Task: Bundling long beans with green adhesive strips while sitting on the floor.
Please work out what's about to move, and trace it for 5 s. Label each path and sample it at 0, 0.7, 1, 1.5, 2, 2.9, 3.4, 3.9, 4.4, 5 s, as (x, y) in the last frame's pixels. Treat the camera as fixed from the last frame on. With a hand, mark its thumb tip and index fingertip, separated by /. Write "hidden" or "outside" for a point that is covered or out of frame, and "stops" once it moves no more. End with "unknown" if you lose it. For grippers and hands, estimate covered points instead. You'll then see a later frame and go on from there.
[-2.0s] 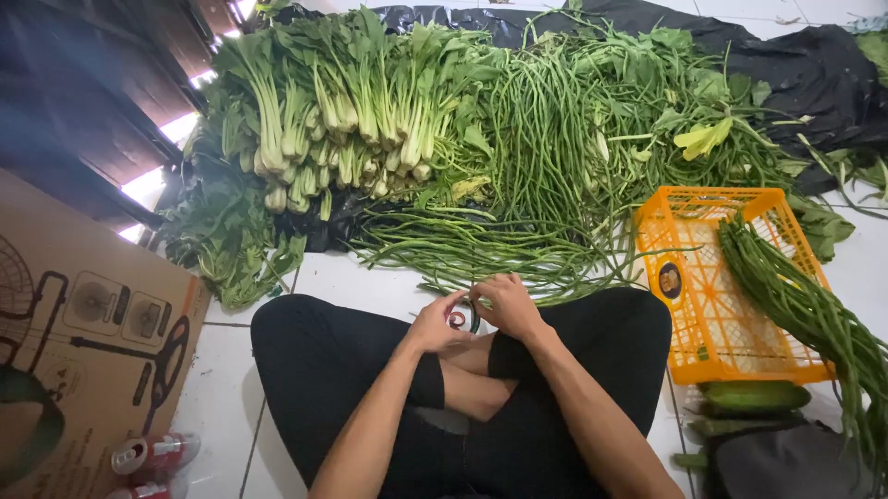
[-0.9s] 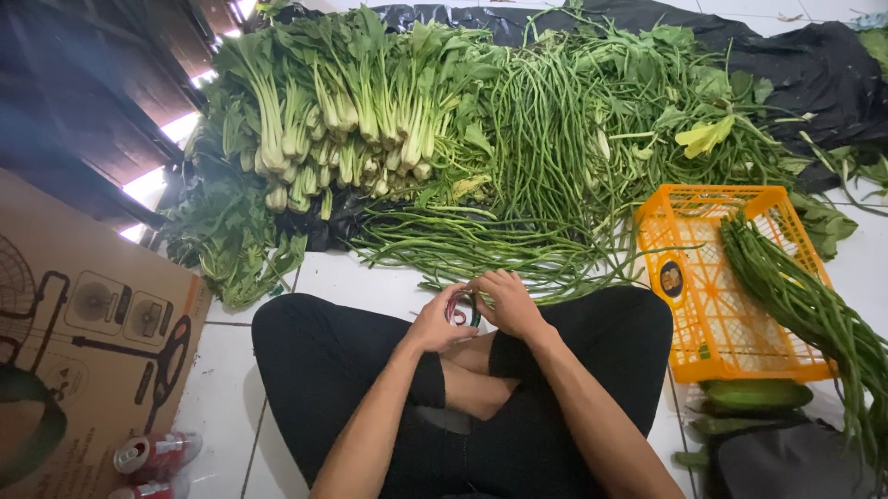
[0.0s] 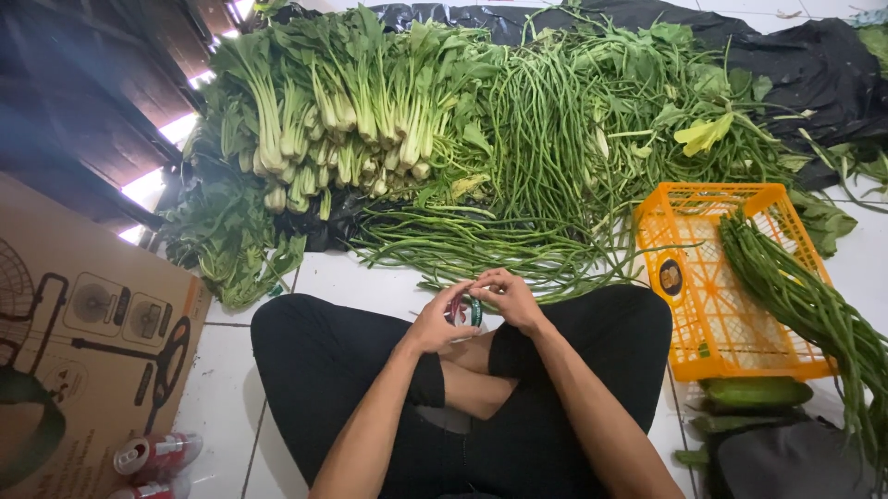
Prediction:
roll of green tape: (466, 312) (468, 313) (468, 314) (469, 313) (465, 318) (469, 317) (465, 322) (468, 326) (466, 330) (473, 336)
left hand: (478, 333)/(471, 281) (481, 336)/(471, 290) (481, 337)/(472, 294) (483, 338)/(472, 301) (479, 332)/(472, 300) (483, 341)/(474, 299) (487, 332)/(473, 310) (481, 328)/(470, 312) (480, 329)/(469, 319) (484, 337)/(482, 316)
right hand: (471, 297)/(471, 288) (473, 292)/(476, 293) (472, 293)/(477, 294) (477, 289)/(484, 291) (482, 279)/(479, 275) (479, 291)/(479, 289) (494, 277)/(494, 278) (492, 278)/(494, 278) (486, 283)/(488, 284) (485, 276)/(488, 278)

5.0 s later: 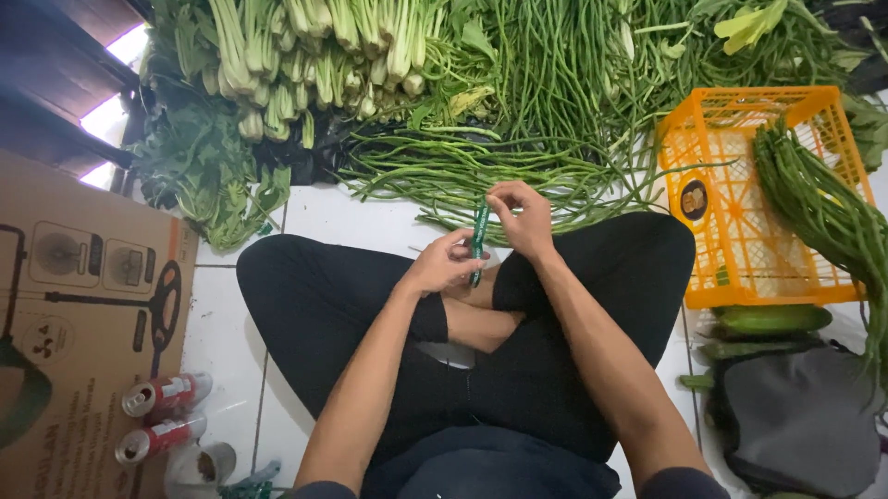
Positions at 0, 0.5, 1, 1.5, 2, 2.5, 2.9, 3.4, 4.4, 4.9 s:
roll of green tape: (472, 263) (470, 265) (461, 263) (439, 252) (425, 239) (428, 239) (432, 241) (436, 241) (434, 246) (423, 233)
small red-and-black scissors: hidden hidden hidden (455, 259) (447, 250) (484, 222) (480, 230) (480, 233) (475, 236) (477, 241)
green adhesive strip: (481, 222) (476, 217) (463, 218) (436, 213) (416, 202) (421, 202) (430, 204) (434, 209) (436, 212) (410, 201)
left hand: (485, 265)/(482, 241) (487, 261)/(485, 231) (470, 256)/(468, 229) (456, 250)/(446, 219) (443, 240)/(424, 205) (439, 245)/(429, 215) (455, 253)/(438, 215) (451, 255)/(436, 217) (453, 263)/(443, 216) (430, 252)/(410, 202)
right hand: (486, 198)/(489, 200) (478, 196)/(479, 196) (462, 202)/(462, 202) (459, 228)/(456, 221) (452, 263)/(449, 247) (497, 235)/(485, 213) (489, 246)/(479, 222) (496, 248)/(481, 225) (494, 241)/(479, 224) (491, 252)/(491, 235)

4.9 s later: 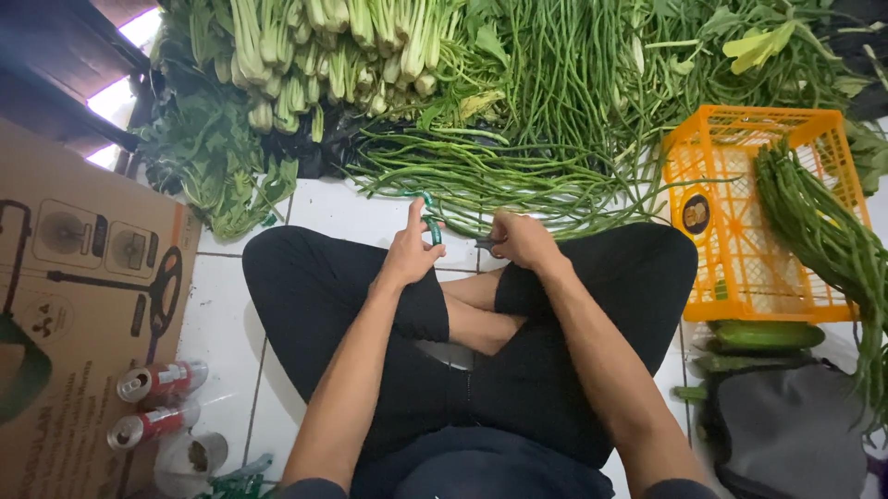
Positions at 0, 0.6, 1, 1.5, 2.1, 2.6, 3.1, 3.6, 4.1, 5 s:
roll of green tape: (431, 233) (423, 236) (446, 254) (451, 260) (452, 260) (439, 252) (416, 237) hidden hidden (392, 236)
small red-and-black scissors: (486, 243) (460, 261) stops
green adhesive strip: (420, 200) (444, 213) (466, 230) (473, 234) (475, 237) (471, 224) (486, 201) (488, 195) (492, 197) (484, 202)
left hand: (437, 251)/(420, 201) (441, 254)/(446, 216) (454, 265)/(470, 231) (458, 268)/(479, 243) (457, 269)/(480, 244) (441, 266)/(457, 234) (419, 251)/(426, 231) (406, 238)/(403, 216) (430, 242)/(416, 218) (432, 229)/(435, 225)
right hand: (497, 255)/(497, 239) (477, 251)/(471, 250) (475, 221)/(478, 198) (472, 228)/(471, 196) (473, 235)/(472, 202) (490, 219)/(492, 195) (507, 201)/(515, 182) (510, 200)/(519, 179) (511, 202)/(520, 181) (488, 220)/(496, 194)

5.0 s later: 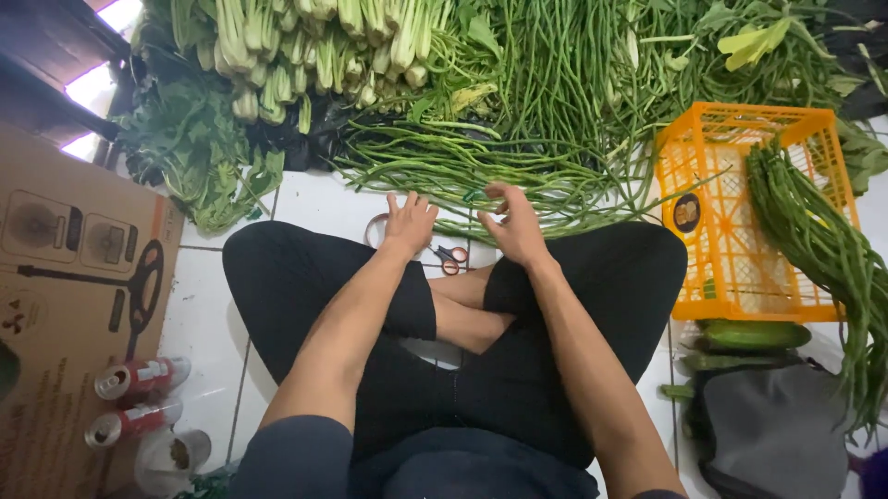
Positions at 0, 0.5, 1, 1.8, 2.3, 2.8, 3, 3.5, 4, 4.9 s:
green adhesive strip: (476, 197) (475, 192) (473, 200) (464, 207) (458, 211) hidden hidden hidden (481, 179) (429, 214)
bunch of long beans: (486, 233) (479, 226) (472, 219) (456, 228) (451, 228) (445, 231) (437, 233) (428, 228) (438, 232) (444, 235)
left hand: (424, 224)/(427, 220) (451, 234)/(455, 220) (490, 238)/(468, 194) (454, 201)/(446, 227) (402, 182)/(422, 224) (454, 187)/(471, 197) (415, 183)/(435, 232) (375, 174)/(397, 217) (379, 171)/(403, 207) (393, 176)/(417, 206)
right hand: (480, 215)/(488, 188) (455, 244)/(462, 198) (466, 225)/(479, 230) (458, 244)/(465, 232) (454, 245)/(465, 232) (441, 259)/(455, 239) (442, 260)/(461, 243) (441, 239)/(445, 205) (471, 179)/(479, 160) (437, 220)/(444, 170)

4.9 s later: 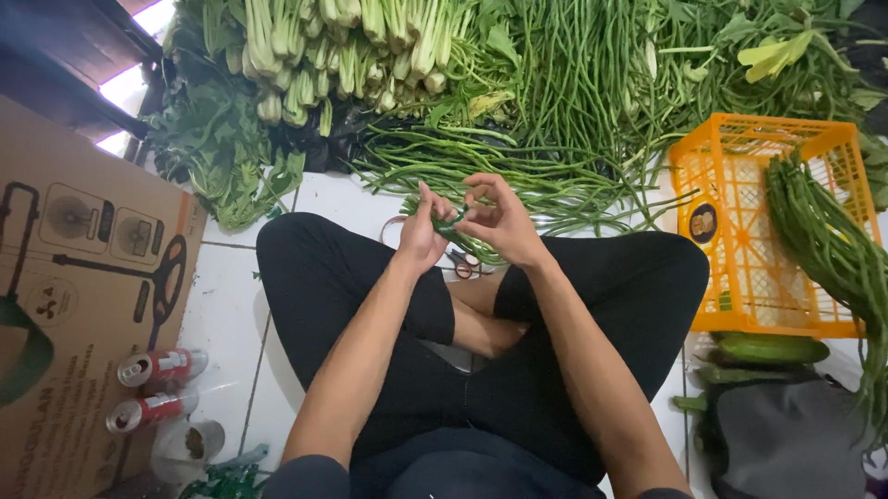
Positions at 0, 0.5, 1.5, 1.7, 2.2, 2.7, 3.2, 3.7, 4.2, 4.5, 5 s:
green adhesive strip: (450, 222) (452, 216) (445, 215) (443, 214) (446, 209) (445, 208) (448, 208) (447, 215) (450, 219) (454, 216) (468, 216)
bunch of long beans: (468, 243) (468, 243) (453, 227) (452, 228) (453, 228) (454, 227) (457, 227) (458, 228) (459, 228) (461, 223) (475, 223)
left hand: (414, 183)/(437, 213) (419, 185)/(449, 201) (414, 185)/(449, 186) (415, 184)/(451, 182) (419, 183)/(452, 174) (414, 181)/(449, 171) (415, 186)/(447, 178) (434, 186)/(471, 190) (442, 190)/(461, 215) (449, 194)/(461, 211) (471, 214)/(458, 200)
right hand: (458, 228)/(467, 179) (458, 230)/(465, 182) (435, 228)/(444, 191) (435, 228)/(445, 191) (439, 227)/(445, 191) (437, 224)/(466, 172) (436, 232)/(456, 218) (439, 229)/(460, 239) (440, 230)/(461, 244) (446, 226)/(464, 240) (461, 220)/(471, 238)

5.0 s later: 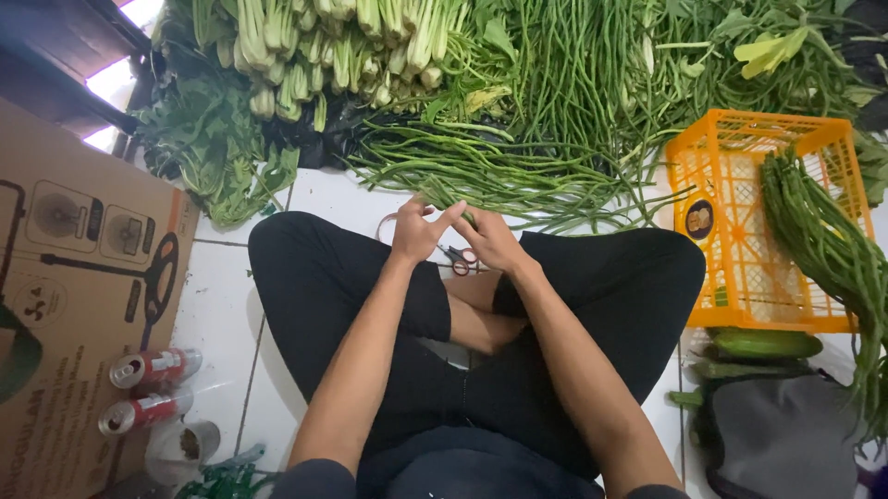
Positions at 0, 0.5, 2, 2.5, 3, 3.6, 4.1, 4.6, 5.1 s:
bunch of long beans: (469, 219) (473, 218) (473, 213) (470, 213) (470, 215) (470, 216) (444, 214) stops
left hand: (465, 210)/(452, 196) (466, 215)/(453, 210) (454, 211)/(448, 202) (458, 208)/(450, 207) (463, 208)/(451, 211) (465, 206)/(459, 203) (403, 180)/(416, 182) (381, 164)/(394, 185) (351, 146)/(371, 179)
right hand: (455, 217)/(465, 234) (456, 220)/(469, 235) (463, 219)/(466, 230) (458, 217)/(467, 225) (459, 211)/(467, 223) (457, 218)/(464, 227) (452, 238)/(462, 228) (447, 241)/(461, 248) (467, 241)/(475, 241)

